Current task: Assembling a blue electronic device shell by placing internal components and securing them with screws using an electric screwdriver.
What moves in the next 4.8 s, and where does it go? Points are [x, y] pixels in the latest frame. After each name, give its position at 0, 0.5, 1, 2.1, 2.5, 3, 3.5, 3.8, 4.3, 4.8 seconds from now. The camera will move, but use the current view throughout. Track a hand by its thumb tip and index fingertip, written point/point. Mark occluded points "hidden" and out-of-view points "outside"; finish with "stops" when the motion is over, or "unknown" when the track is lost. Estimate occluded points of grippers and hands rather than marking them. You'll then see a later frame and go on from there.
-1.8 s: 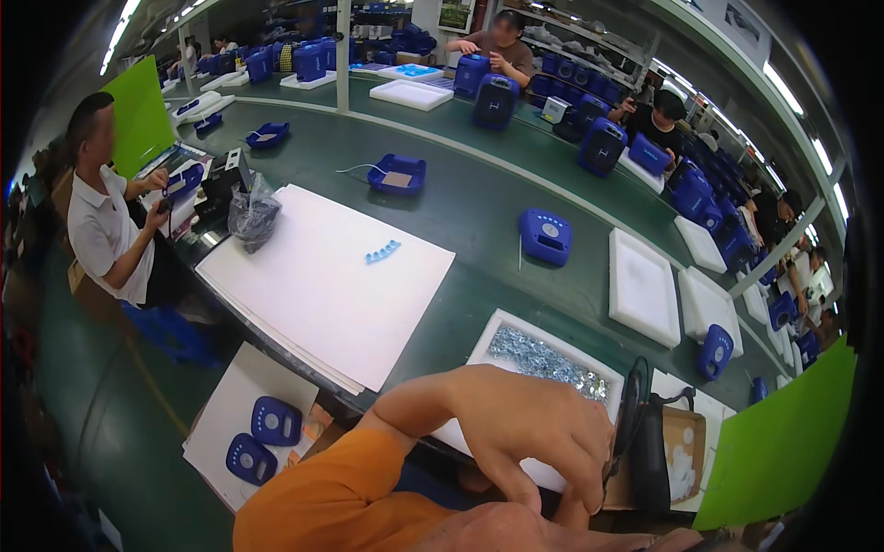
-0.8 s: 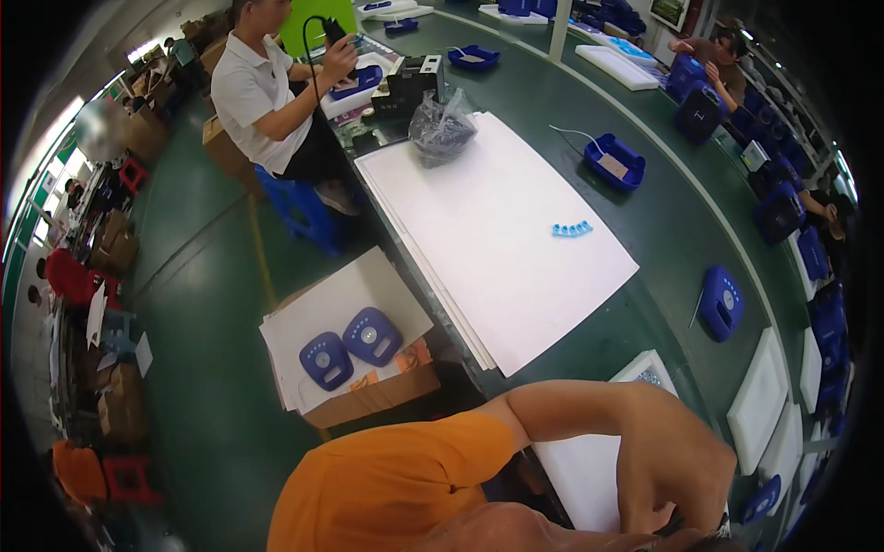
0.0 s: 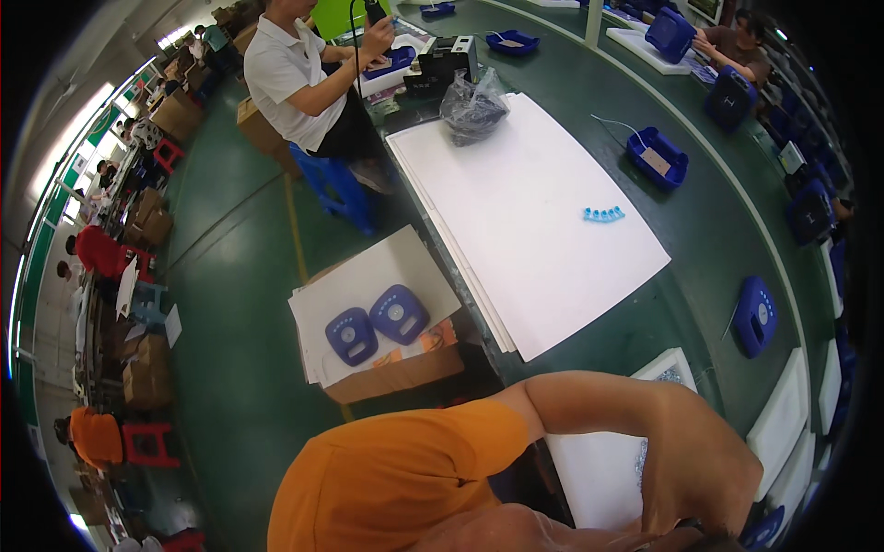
left hand: outside/[678, 537] outside/[674, 543] outside/[726, 536] [661, 195]/[668, 202] [695, 247]/[717, 271] [711, 270]/[722, 295] [746, 348]/[751, 382] [768, 286]/[788, 345] [764, 266]/[774, 298] [742, 427]/[735, 422]
right hand: [590, 395]/[592, 393] [575, 365]/[580, 362] [654, 499]/[659, 500] [651, 478]/[650, 479] [650, 477]/[651, 476] [649, 477]/[649, 478] [650, 488]/[651, 485] [650, 495]/[650, 493] [648, 482]/[652, 482] [640, 472]/[642, 475]

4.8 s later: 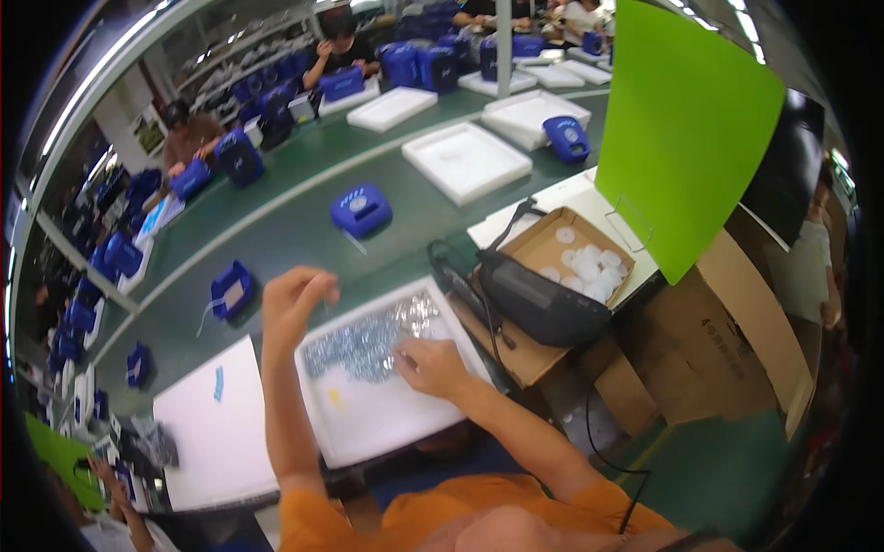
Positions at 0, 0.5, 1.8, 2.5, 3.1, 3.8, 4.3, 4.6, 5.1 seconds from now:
blue device shell: [232, 291] [232, 276] [342, 396] [367, 362] [389, 382] stops
left hand: [323, 281]/[329, 284] [241, 303]/[227, 280] [289, 378]/[296, 385] [293, 369]/[331, 367] [324, 373]/[323, 371] [336, 353]/[345, 342] [342, 348]/[344, 346] [327, 336]/[324, 333] [326, 330]/[328, 322]
right hand: [401, 361]/[403, 358] [391, 362]/[394, 360] [385, 381]/[385, 344] [417, 357]/[423, 340] [430, 367]/[451, 361] [522, 277]/[520, 284] [503, 281]/[506, 284] [556, 225]/[555, 229] [580, 243]/[582, 225]

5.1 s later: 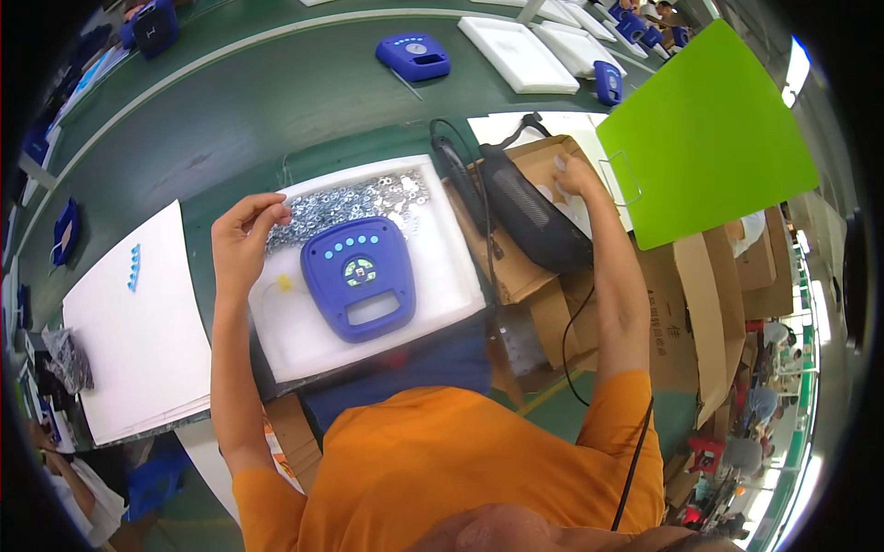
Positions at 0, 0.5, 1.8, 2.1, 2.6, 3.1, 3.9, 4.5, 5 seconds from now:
translucent round plastic disc: hidden [559, 150] [358, 274] stops
small metal nut: [286, 206] [307, 196] [319, 227] [319, 230] [347, 256] [358, 268] stops
small metal washer: hidden hidden hidden [413, 210] [367, 266] [364, 274] hidden hidden hidden
left hand: [276, 206]/[279, 196] [298, 198]/[304, 190] [314, 232]/[313, 227] [312, 236]/[312, 231] [341, 262]/[340, 258] [353, 274]/[352, 267] [340, 292]/[349, 282] [336, 292]/[338, 284] [348, 298]/[356, 268]
right hand: [553, 171]/[558, 156] [561, 147]/[566, 146] [419, 208]/[419, 203] [417, 210]/[420, 208] [385, 276]/[378, 266] [388, 286]/[379, 274] [394, 280]/[387, 269] [380, 299]/[378, 280] [373, 326]/[395, 311]

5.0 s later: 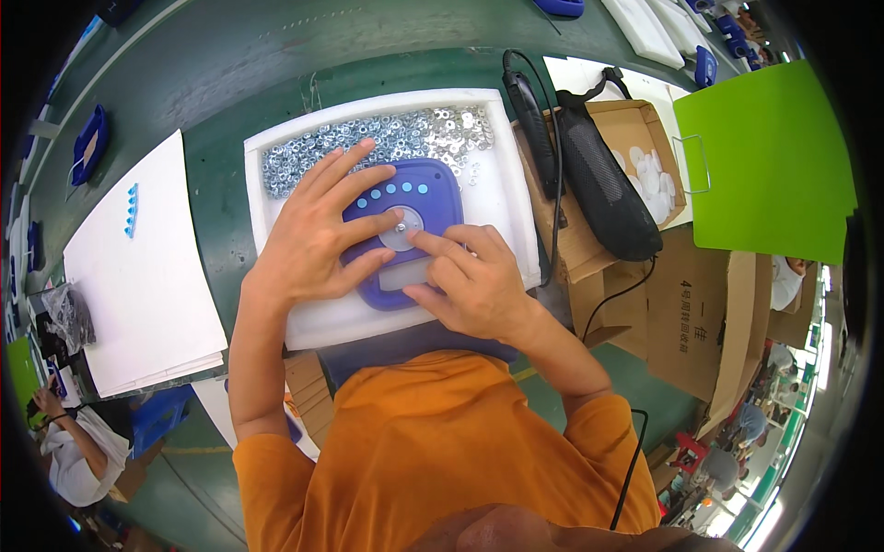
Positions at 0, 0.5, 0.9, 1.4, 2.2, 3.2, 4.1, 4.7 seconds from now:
black electric screwdriver: [532, 131] [532, 131] [532, 131] [532, 131] [633, 129] [475, 191] [523, 165] [536, 134]
left hand: [384, 253]/[399, 218] [384, 253]/[398, 219] [379, 252]/[386, 223] [374, 260]/[386, 237] stops
right hand: [411, 289]/[440, 276] [411, 291]/[441, 279] [413, 288]/[433, 271] [416, 278]/[433, 268] [640, 107]/[641, 100] [383, 197]/[421, 159] [440, 173]/[463, 123] [516, 113]/[536, 109]

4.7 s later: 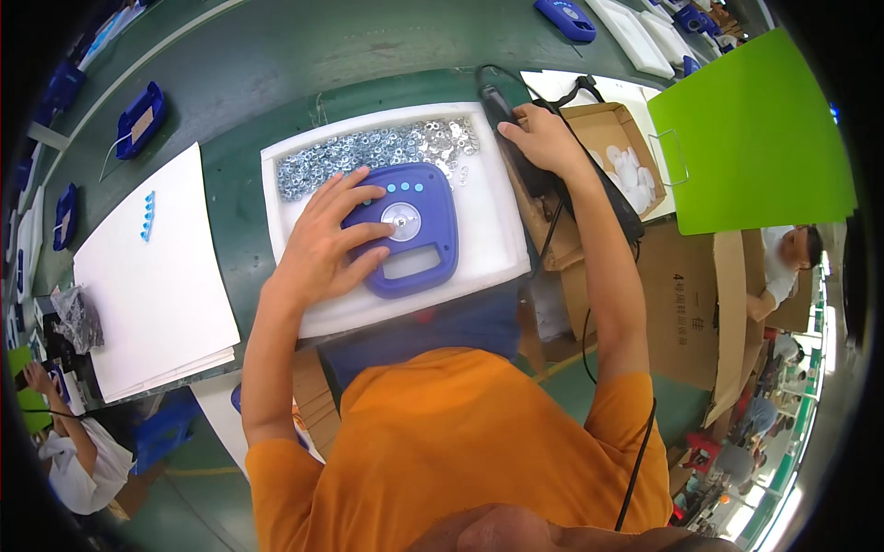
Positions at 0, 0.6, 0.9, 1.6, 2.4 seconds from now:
blue device shell: [402, 228] [409, 223] [423, 182] outside outside
blue device shell: [139, 121] [139, 121] [139, 121] [139, 121] [197, 88]
translucent round plastic disc: [401, 222] [401, 222] [389, 181] outside outside
small metal nut: [401, 221] [401, 221] [375, 185] hidden hidden
left hand: [379, 251]/[386, 232] [383, 298]/[386, 276] [355, 276]/[362, 256] [204, 107]/[187, 83] [171, 103]/[173, 105]
right hand: [497, 123]/[516, 119] [482, 139]/[496, 126] [466, 169]/[471, 159] [438, 183]/[439, 177] [439, 182]/[439, 172]

